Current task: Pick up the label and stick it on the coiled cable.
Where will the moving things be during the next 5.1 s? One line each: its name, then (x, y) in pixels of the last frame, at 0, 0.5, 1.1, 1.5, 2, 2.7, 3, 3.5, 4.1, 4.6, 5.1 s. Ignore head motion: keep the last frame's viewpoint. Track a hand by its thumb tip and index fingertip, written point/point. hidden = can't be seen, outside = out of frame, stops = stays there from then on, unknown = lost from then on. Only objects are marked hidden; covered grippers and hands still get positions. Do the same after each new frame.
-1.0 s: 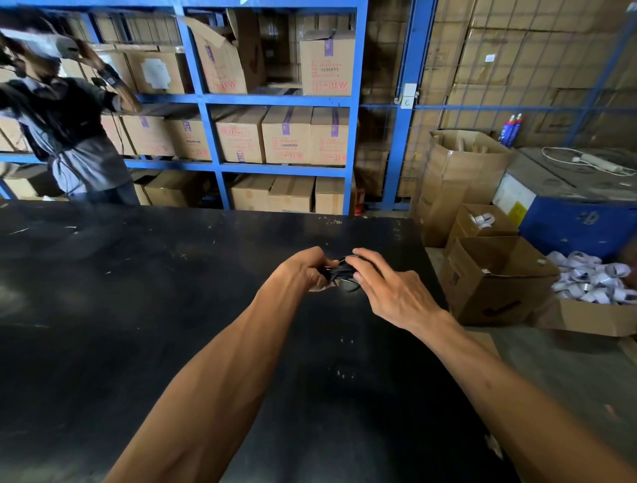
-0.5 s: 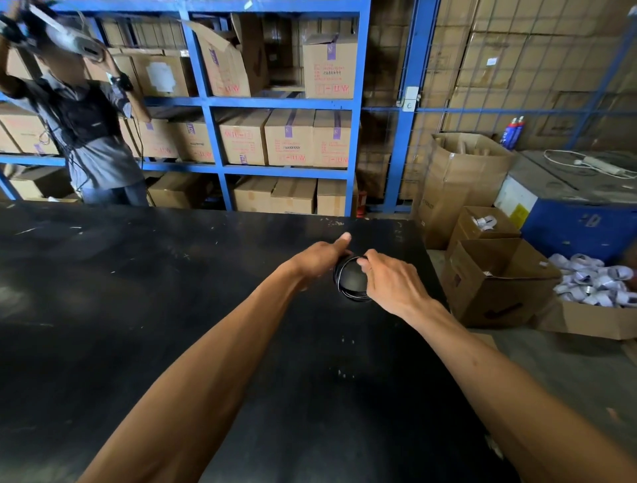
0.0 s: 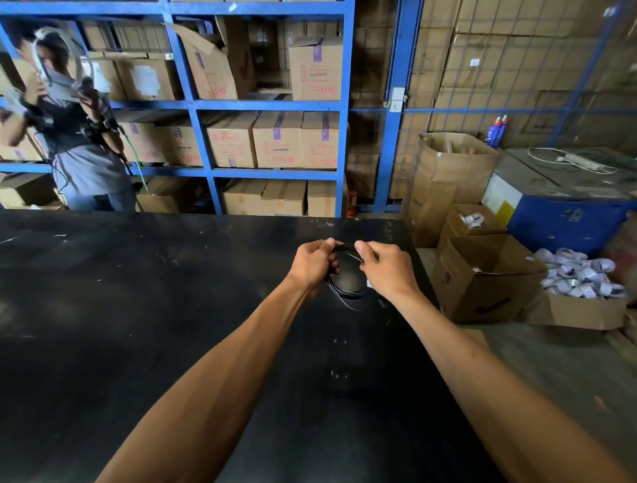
coiled black cable: (348, 273) (348, 283) (344, 310) (336, 342) (323, 360) (320, 366) (320, 359) (316, 336) (327, 310) (337, 315) (338, 311)
small white label: hidden hidden (369, 369) (369, 369) (365, 346) (357, 352) (339, 334) (340, 327) (340, 307) (346, 296) (350, 286)
left hand: (332, 241)/(343, 248) (340, 264)/(343, 258) (325, 300)/(338, 297) (325, 330)/(328, 328) (327, 332)/(326, 344) (328, 358)/(326, 353) (336, 350)/(325, 346) (316, 326)/(311, 324) (321, 292)/(324, 298) (329, 293)/(337, 298) (337, 288)/(337, 293)
right hand: (358, 242)/(355, 250) (355, 254)/(359, 255) (371, 304)/(368, 301) (390, 371)/(385, 376) (364, 363)/(370, 365) (355, 372)/(354, 357) (338, 349)/(338, 345) (340, 341)/(336, 338) (342, 310)/(337, 309) (344, 297)/(341, 294) (353, 285)/(351, 282)

